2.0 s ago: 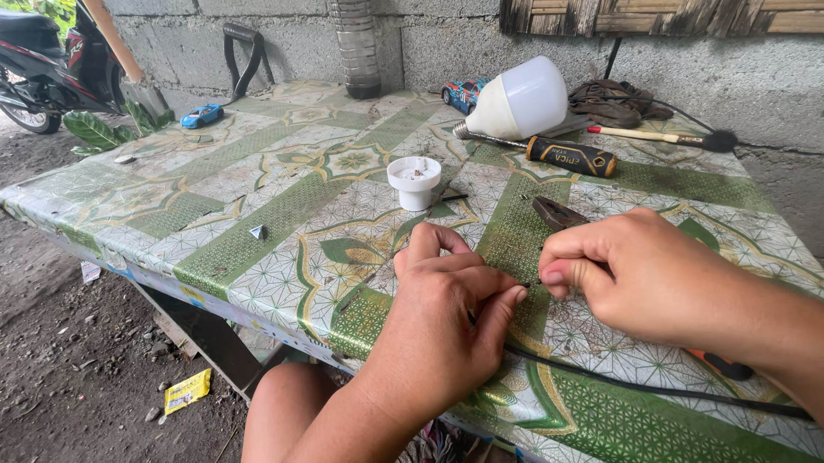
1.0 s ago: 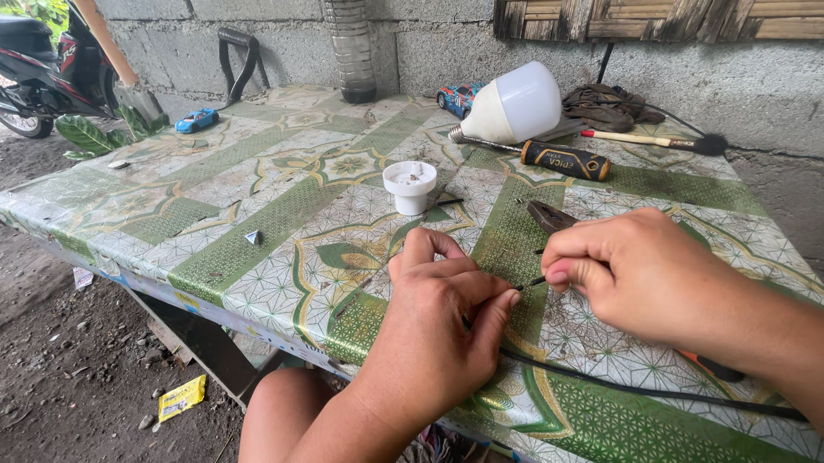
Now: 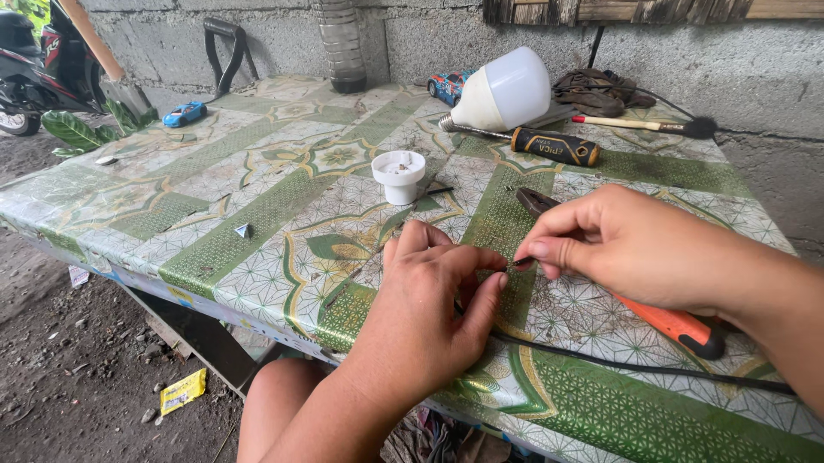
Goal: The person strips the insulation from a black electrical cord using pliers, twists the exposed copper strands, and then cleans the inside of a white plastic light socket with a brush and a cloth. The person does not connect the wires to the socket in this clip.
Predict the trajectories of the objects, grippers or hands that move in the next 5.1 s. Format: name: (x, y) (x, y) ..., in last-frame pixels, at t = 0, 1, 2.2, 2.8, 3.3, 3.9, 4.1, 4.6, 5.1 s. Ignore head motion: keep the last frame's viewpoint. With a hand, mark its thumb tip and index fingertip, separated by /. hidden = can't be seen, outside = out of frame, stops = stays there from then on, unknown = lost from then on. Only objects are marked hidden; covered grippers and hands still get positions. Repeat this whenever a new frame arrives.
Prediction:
black electrical cord: (612, 364) (641, 380) (627, 379) (637, 399) (640, 403) (639, 400) (638, 401) (627, 392) (632, 400)
left hand: (498, 289)/(500, 272) (517, 293)/(517, 291) (497, 284)/(499, 281) (525, 311)/(513, 309) (525, 316)/(516, 313) (533, 312)/(519, 312) (532, 312)/(519, 312) (514, 293)/(503, 297) (518, 308)/(506, 302)
right hand: (531, 258)/(525, 268) (555, 308)/(554, 290) (529, 303)/(525, 264) (561, 286)/(582, 311) (556, 299)/(562, 297) (593, 268)/(597, 285) (573, 273)/(601, 301) (567, 284)/(559, 260) (624, 261)/(563, 263)

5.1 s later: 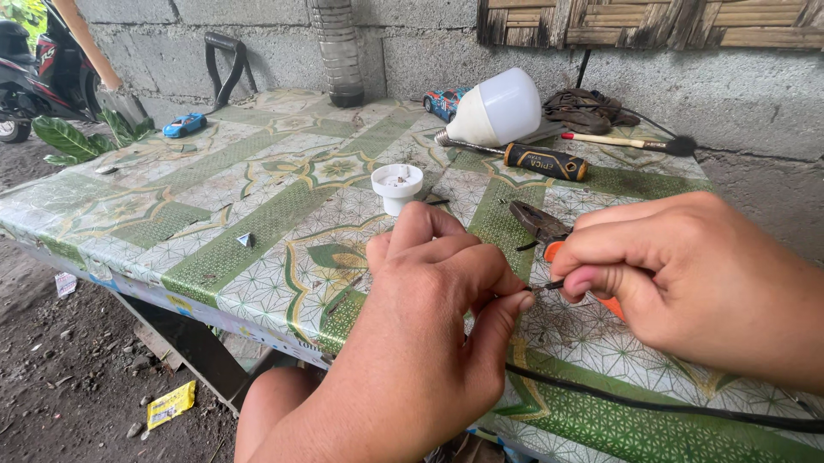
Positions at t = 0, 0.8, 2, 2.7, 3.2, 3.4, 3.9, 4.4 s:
black electrical cord: (624, 400) (623, 408) (624, 419) (614, 375) (618, 378) (617, 378) (615, 372) (618, 367)
orange-handled pliers: (560, 244) (560, 244) (560, 244) (560, 244) (591, 255) (597, 240) (620, 240) (610, 267)
black wire insulation piece: hidden (564, 292) (577, 302) (536, 246) (541, 275) stops
left hand: (518, 312)/(507, 307) (520, 319)/(510, 312) (514, 334)/(505, 330) (492, 277)/(483, 274) (489, 287)/(482, 276) (493, 286)/(487, 275) (486, 272)/(474, 277) (499, 262)/(487, 265)
right hand: (615, 269)/(558, 272) (622, 283)/(582, 292) (605, 297)/(599, 301) (541, 258)/(547, 245) (586, 289)/(625, 239) (607, 266)/(640, 249) (666, 279)/(619, 273) (665, 312)/(625, 293)

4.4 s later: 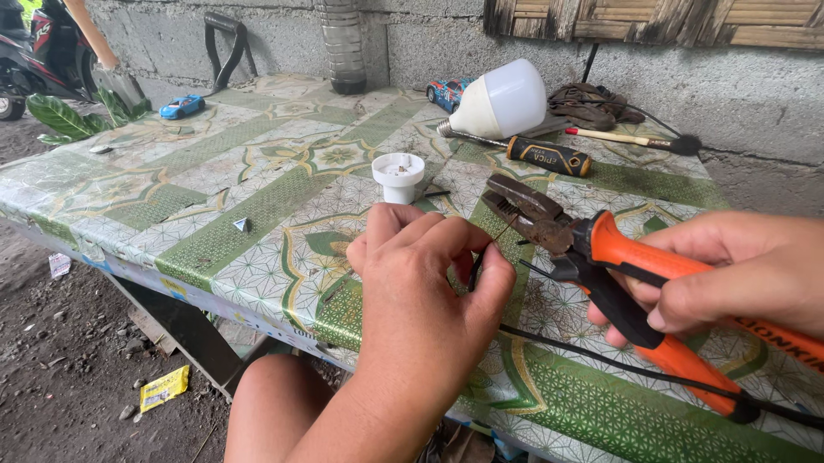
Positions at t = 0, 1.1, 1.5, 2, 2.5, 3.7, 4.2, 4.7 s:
black electrical cord: (615, 364) (623, 356) (620, 355) (621, 355) (614, 348) (619, 374) (618, 400) (619, 393)
orange-handled pliers: (612, 264) (610, 274) (607, 274) (608, 285) (601, 284) (602, 276) (607, 282) (589, 250)
left hand: (499, 255)/(486, 259) (512, 257)/(499, 258) (507, 256)/(495, 257) (504, 271)/(492, 272) (498, 269)/(492, 263) (500, 268)/(494, 270) (500, 273)/(496, 274) (503, 284)/(500, 277)
right hand: (662, 311)/(622, 291) (655, 329)/(616, 313) (635, 346)/(607, 298) (593, 343)/(594, 329) (588, 342)/(579, 312) (660, 338)/(580, 309) (724, 325)/(610, 343) (632, 290)/(608, 260)

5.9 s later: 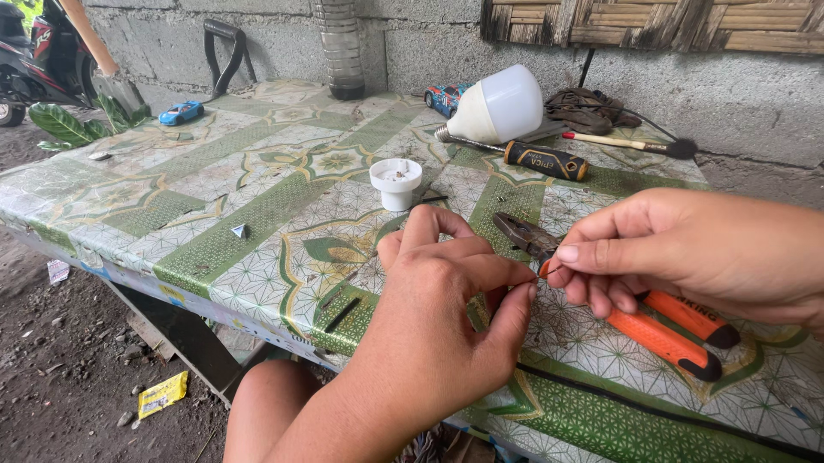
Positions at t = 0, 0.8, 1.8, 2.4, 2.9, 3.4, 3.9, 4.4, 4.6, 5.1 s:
black electrical cord: (631, 403) (638, 403) (634, 391) (626, 374) (632, 385) (626, 382) (628, 385) (633, 392) (630, 386) (627, 383)
left hand: (526, 301)/(532, 286) (532, 299)/(523, 301) (525, 290)/(525, 273) (523, 268)/(515, 255) (528, 279)/(527, 273) (517, 280)/(512, 269) (523, 279)/(520, 272) (522, 287)/(520, 281) (518, 287)/(516, 283) (516, 278)/(516, 270)
right hand: (570, 250)/(571, 282) (558, 277)/(562, 259) (560, 268)/(562, 240) (562, 236)/(548, 261) (566, 237)/(570, 269) (563, 277)/(557, 260) (561, 278)/(565, 266) (541, 287)/(561, 280) (555, 286)/(562, 273) (569, 258)/(587, 261)

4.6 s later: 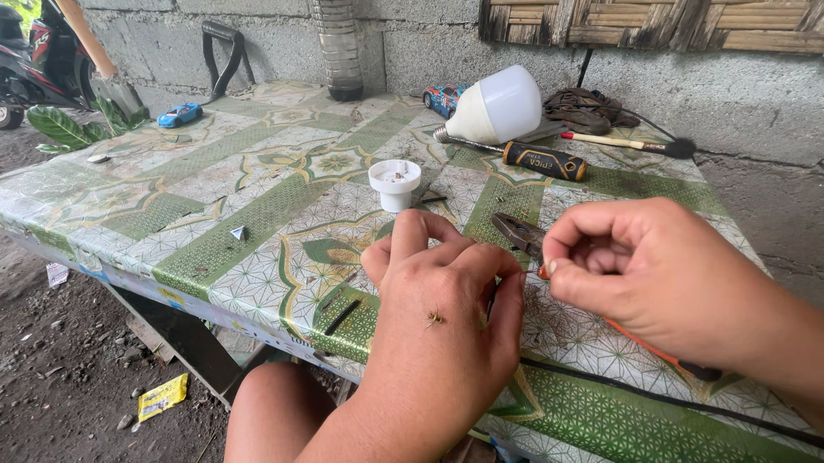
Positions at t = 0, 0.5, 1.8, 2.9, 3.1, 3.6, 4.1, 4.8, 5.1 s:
black electrical cord: (628, 388) (629, 385) (620, 372) (519, 240) (513, 264) (530, 329) (596, 354) stops
white plastic light socket: (394, 183) (394, 183) (394, 183) (394, 183) (394, 183) (394, 183) (394, 183) (422, 213) (420, 232)
wooden-handled paintbrush: (628, 143) (628, 143) (628, 143) (628, 143) (628, 143) (628, 143) (628, 143) (635, 192) (632, 224)
left hand: (516, 289)/(514, 285) (514, 280)/(514, 272) (492, 267)/(489, 259) (401, 151)/(407, 161) (431, 160)/(433, 179) (466, 258)/(451, 257) (457, 224)/(441, 214) (448, 241)/(377, 183) (430, 253)/(377, 214)
right hand: (553, 287)/(560, 274) (567, 259)/(585, 262) (548, 265)/(543, 245) (528, 261)/(537, 266) (526, 286)/(531, 285) (515, 316)/(517, 308) (559, 236)/(568, 236) (645, 199)/(645, 182) (626, 230)/(632, 219)

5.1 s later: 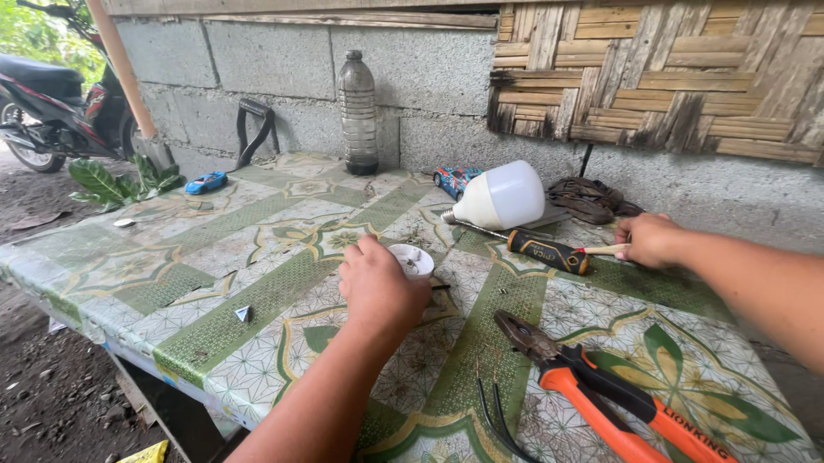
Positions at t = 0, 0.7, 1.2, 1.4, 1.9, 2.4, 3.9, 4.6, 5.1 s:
white plastic light socket: (411, 262) (424, 261) (418, 277) (420, 287) (414, 273) (402, 268) (401, 267) (400, 265) (405, 254)
wooden-handled paintbrush: (621, 250) (562, 124) (550, 133) (562, 141) (571, 148) (555, 166) (568, 146) (562, 159) (562, 153)
left hand: (422, 281)/(370, 243) (480, 277)/(420, 212) (484, 302)/(437, 227) (489, 315)/(448, 238) (467, 300)/(434, 224) (452, 282)/(418, 214) (439, 268)/(411, 212) (444, 274)/(414, 217) (440, 288)/(430, 240)
right hand: (615, 254)/(621, 244) (592, 92)/(593, 74) (580, 103)/(582, 80) (583, 108)/(585, 86) (592, 145)/(595, 128) (571, 146)/(573, 120) (574, 127)/(590, 103) (585, 136)/(595, 116) (571, 149)/(590, 119)

